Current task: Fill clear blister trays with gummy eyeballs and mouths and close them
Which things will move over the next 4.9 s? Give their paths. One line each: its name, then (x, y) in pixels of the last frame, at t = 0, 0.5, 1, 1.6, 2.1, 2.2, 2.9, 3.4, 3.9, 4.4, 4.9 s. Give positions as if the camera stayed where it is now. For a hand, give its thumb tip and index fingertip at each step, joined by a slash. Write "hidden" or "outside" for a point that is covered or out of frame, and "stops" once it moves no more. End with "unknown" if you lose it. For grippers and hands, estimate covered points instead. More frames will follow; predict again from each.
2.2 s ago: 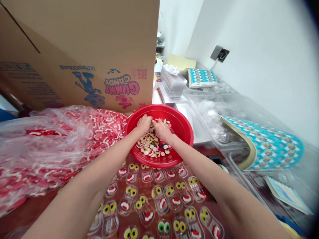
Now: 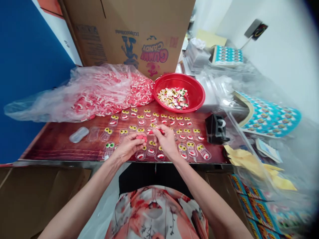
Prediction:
handful of red gummy mouths: (141, 138) (107, 152) (109, 157) (106, 158) (92, 155) (94, 154) (100, 153) (98, 146) (93, 145) (99, 136) hidden
handful of red gummy mouths: (159, 131) (140, 150) (135, 148) (148, 138) (144, 136) (142, 135) (131, 132) (120, 138) (122, 139) (124, 138) hidden
left hand: (145, 140)/(144, 135) (115, 151)/(114, 150) (114, 155)/(116, 158) (111, 154)/(111, 157) (98, 153)/(98, 152) (101, 153)/(100, 152) (102, 151)/(106, 150) (101, 146)/(101, 141) (94, 139)/(97, 137) (97, 137)/(103, 135) (102, 136)/(107, 136)
right hand: (153, 129)/(154, 133) (137, 150)/(135, 152) (132, 150)/(132, 150) (146, 138)/(145, 140) (145, 137)/(140, 136) (144, 137)/(139, 134) (134, 133)/(132, 131) (121, 140)/(117, 139) (124, 139)/(123, 140) (126, 139)/(124, 139) (147, 120)/(145, 121)

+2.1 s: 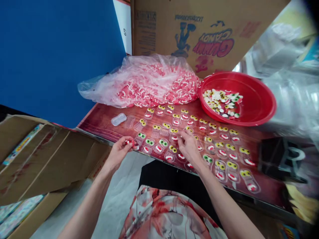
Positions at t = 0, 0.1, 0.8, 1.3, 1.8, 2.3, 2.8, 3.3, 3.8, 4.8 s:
handful of red gummy mouths: (129, 142) (130, 142) (133, 142) (136, 136) (130, 132) (135, 125) hidden hidden hidden hidden
handful of red gummy mouths: (178, 137) (177, 136) (165, 130) (155, 133) (156, 134) (156, 134) hidden hidden hidden hidden
left hand: (135, 143)/(133, 140) (137, 142)/(134, 141) (136, 140)/(139, 140) (138, 137)/(139, 131) (132, 128)/(134, 126) (134, 126)/(138, 125) (137, 126)/(141, 127) (140, 125)/(141, 124) (143, 123)/(144, 122) (140, 143)/(138, 130)
right hand: (179, 139)/(174, 136) (179, 139)/(173, 134) (168, 131)/(165, 129) (155, 135)/(152, 133) (158, 135)/(155, 135) (158, 135)/(156, 134) (188, 122)/(184, 122) (223, 115)/(228, 109) (227, 111)/(225, 111) (243, 109)/(240, 107)

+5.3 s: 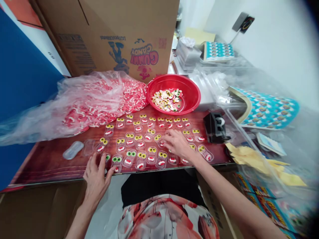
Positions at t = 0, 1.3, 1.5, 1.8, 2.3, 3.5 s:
left hand: (113, 165)/(105, 154) (138, 146)/(140, 139) (138, 144)/(141, 137) (140, 137)/(141, 130) (147, 141)/(148, 137) (138, 166)/(138, 153)
right hand: (164, 141)/(161, 138) (153, 145)/(150, 143) (154, 146)/(152, 145) (155, 152)/(154, 144) (199, 147)/(196, 141) (191, 158)/(192, 145)

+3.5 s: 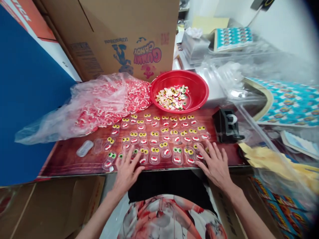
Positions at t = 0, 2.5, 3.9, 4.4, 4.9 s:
yellow cloth: (280, 163) (215, 170) (137, 149) (171, 134) (212, 117)
stack of blue sticker sheets: (289, 103) (289, 103) (289, 103) (303, 89) outside
left hand: (141, 165)/(141, 153) (259, 194)/(222, 144) (145, 143)/(144, 141) unknown
right hand: (197, 159)/(198, 145) (225, 153)/(208, 161) unknown

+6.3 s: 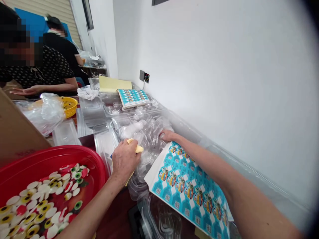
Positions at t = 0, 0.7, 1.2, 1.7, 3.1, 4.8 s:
yellow cloth: (135, 149) (135, 147) (135, 147) (135, 147) (117, 165) (117, 165)
stack of clear blister lids: hidden hidden hidden (160, 132) (170, 155) (145, 144)
left hand: (135, 149)/(136, 147) (136, 149)/(136, 147) (135, 150)/(136, 149) (136, 150)/(136, 148) (171, 136)/(180, 140) (150, 142)/(149, 142)
right hand: (161, 134)/(162, 135) (151, 131)/(153, 128) (167, 124)/(169, 125) (158, 131)/(158, 132) (177, 161)/(173, 176) unknown

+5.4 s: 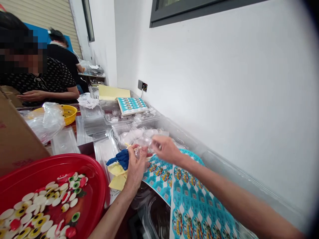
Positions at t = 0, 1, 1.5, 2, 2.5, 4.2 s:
clear blister lid: hidden (155, 141) (159, 139) (159, 146) (155, 160) (156, 162)
left hand: (144, 146)/(140, 146) (149, 151)/(144, 146) (147, 148)/(143, 144) (147, 151)/(142, 143) (150, 151)/(144, 146) (153, 152)/(147, 148)
right hand: (153, 145)/(154, 147) (157, 140)/(155, 137) (161, 138)/(162, 136) (158, 144)/(157, 140) (155, 133)/(154, 132) (164, 136)/(162, 136)

